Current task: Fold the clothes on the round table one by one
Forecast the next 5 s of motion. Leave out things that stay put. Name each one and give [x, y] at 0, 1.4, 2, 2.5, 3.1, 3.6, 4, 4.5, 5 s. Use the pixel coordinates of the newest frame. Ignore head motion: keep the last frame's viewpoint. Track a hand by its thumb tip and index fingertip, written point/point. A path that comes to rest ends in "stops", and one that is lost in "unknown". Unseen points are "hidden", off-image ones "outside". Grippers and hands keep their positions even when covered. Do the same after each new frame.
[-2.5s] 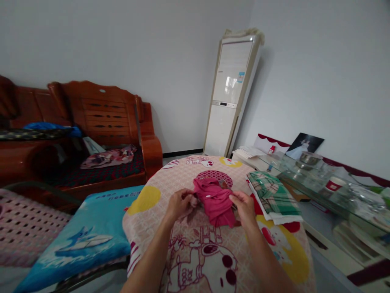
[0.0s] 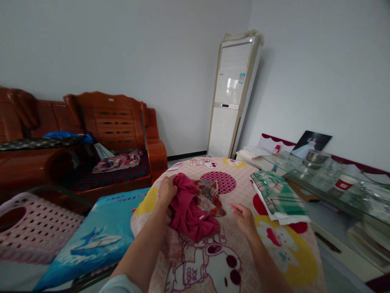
magenta garment: [189, 210] [198, 207] stops
green plaid garment: [279, 195] [235, 202] [173, 201] [164, 200] [160, 199] stops
white T-shirt: hidden [282, 197] [276, 195] [275, 194] [223, 190] [189, 181] [154, 173] [190, 175] [190, 175]
white T-shirt: hidden hidden hidden hidden [285, 198] [285, 198] [276, 195] [269, 192] [241, 200]
left hand: [172, 185]/[175, 174] [209, 175]/[214, 175] [169, 184]/[178, 181] [183, 177]/[182, 178] [225, 182]/[230, 175] unknown
right hand: [233, 208]/[231, 204] [241, 184]/[239, 181] [276, 200]/[279, 200] [284, 200]/[282, 200] [247, 176]/[246, 177] [257, 186]/[255, 186] [283, 205]/[280, 205] [275, 190]/[273, 190] [248, 190]/[247, 191]

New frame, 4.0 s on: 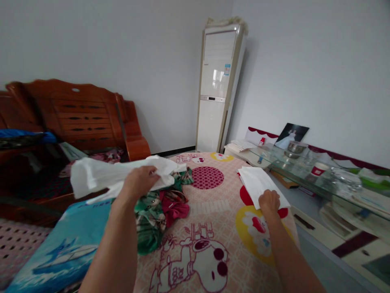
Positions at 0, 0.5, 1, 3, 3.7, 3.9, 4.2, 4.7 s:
white T-shirt: [125, 175] [169, 174] stops
white T-shirt: [261, 186] [254, 185] [223, 198] hidden [117, 213] stops
white T-shirt with black script: hidden hidden [263, 186] [258, 187] [252, 184] [228, 186] [211, 217] [196, 157]
left hand: [156, 176]/[157, 173] [193, 184]/[197, 182] [214, 190]/[216, 190] unknown
right hand: [267, 195]/[265, 195] [260, 182]/[258, 181] [233, 184]/[233, 186] [265, 196]/[264, 197] [257, 182]/[255, 182] [245, 177]/[244, 178] [236, 183]/[234, 184] [236, 183]/[234, 184]

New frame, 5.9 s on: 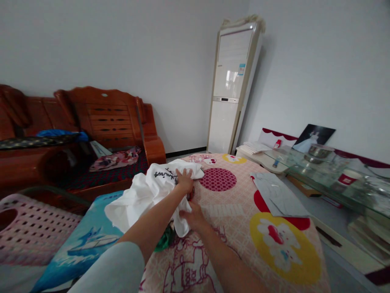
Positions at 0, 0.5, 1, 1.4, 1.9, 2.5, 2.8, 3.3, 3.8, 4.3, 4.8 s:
brown floral garment: hidden [186, 193] [183, 187] [186, 183] [186, 183] [186, 183] [186, 183] [186, 183] [186, 183] [186, 183] hidden
green plaid garment: [165, 238] [160, 240] [161, 239] [153, 240] stops
white T-shirt: [127, 208] [119, 216] [118, 214] [125, 213] stops
white T-shirt with black script: [166, 182] [155, 188] [156, 184] [158, 187] stops
gray T-shirt with red trim: [279, 195] [279, 195] [279, 195] [279, 195] [278, 191] [274, 191] [262, 180] [217, 192] [211, 192] [218, 187] [222, 179]
left hand: [192, 187]/[194, 182] [180, 185]/[179, 178] [187, 184]/[178, 171] [183, 187]/[185, 180] [212, 201]/[214, 195] [210, 199]/[213, 194] [207, 192]/[209, 187] [208, 198]/[210, 189] [192, 199]/[194, 189] [200, 190]/[201, 187] [185, 165]/[182, 156]
right hand: [180, 213]/[178, 208] [177, 212]/[174, 207] [175, 207]/[170, 204] [215, 205]/[209, 204] [286, 206]/[281, 205] [282, 204]/[280, 203] [256, 188]/[255, 192] [245, 183]/[244, 185] [225, 203]/[230, 214] [254, 187]/[256, 191] [274, 176]/[276, 171]

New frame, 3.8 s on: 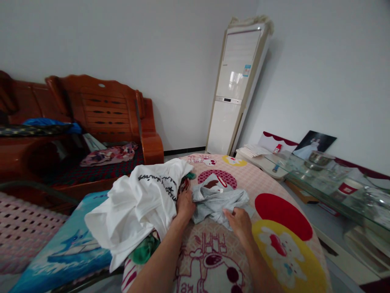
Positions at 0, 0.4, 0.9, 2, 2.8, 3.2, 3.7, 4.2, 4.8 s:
gray T-shirt with red trim: [219, 202] [226, 198] [230, 188] [220, 188] [223, 202] [224, 201] [221, 198] stops
left hand: [191, 202]/[193, 191] [200, 193]/[201, 190] [186, 166]/[183, 156] [209, 196]/[211, 194] [223, 209]/[231, 200] [223, 212]/[228, 212] [215, 195]/[218, 204] [221, 202]/[217, 208] [221, 203]/[217, 208]
right hand: [226, 208]/[231, 220] [258, 193]/[259, 198] [282, 183]/[283, 178] [237, 208]/[230, 205] [262, 209]/[260, 204] [263, 211]/[260, 205] [263, 211]/[259, 206] [262, 215]/[259, 207] [259, 217]/[258, 208]

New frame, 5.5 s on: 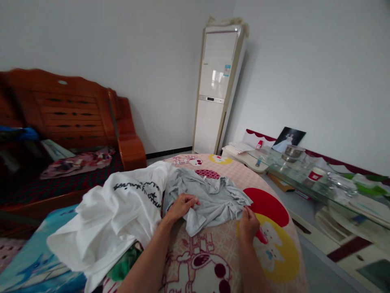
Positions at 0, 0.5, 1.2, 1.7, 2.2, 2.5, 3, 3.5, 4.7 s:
left hand: [198, 200]/[199, 207] [199, 208]/[199, 212] [199, 189]/[199, 186] [197, 192]/[195, 188] [195, 189]/[196, 188] [197, 190]/[197, 190] [197, 182]/[199, 181] [199, 176]/[201, 171] [210, 192]/[212, 184]
right hand: [246, 209]/[244, 206] [232, 192]/[229, 189] [230, 194]/[235, 190] [237, 189]/[237, 188] [234, 192]/[235, 196] [234, 193]/[233, 196] [243, 182]/[244, 181] [246, 178]/[251, 170] [247, 185]/[253, 178]

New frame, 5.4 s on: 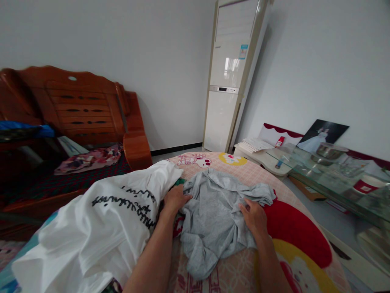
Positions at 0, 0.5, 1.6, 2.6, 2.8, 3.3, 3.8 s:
left hand: [189, 196]/[183, 189] [182, 182]/[181, 180] [198, 193]/[202, 184] [192, 223]/[191, 232] [190, 220]/[186, 226] [237, 279]/[245, 277] [231, 255]/[239, 239]
right hand: [241, 203]/[245, 200] [259, 205]/[256, 200] [250, 208]/[245, 205] unknown

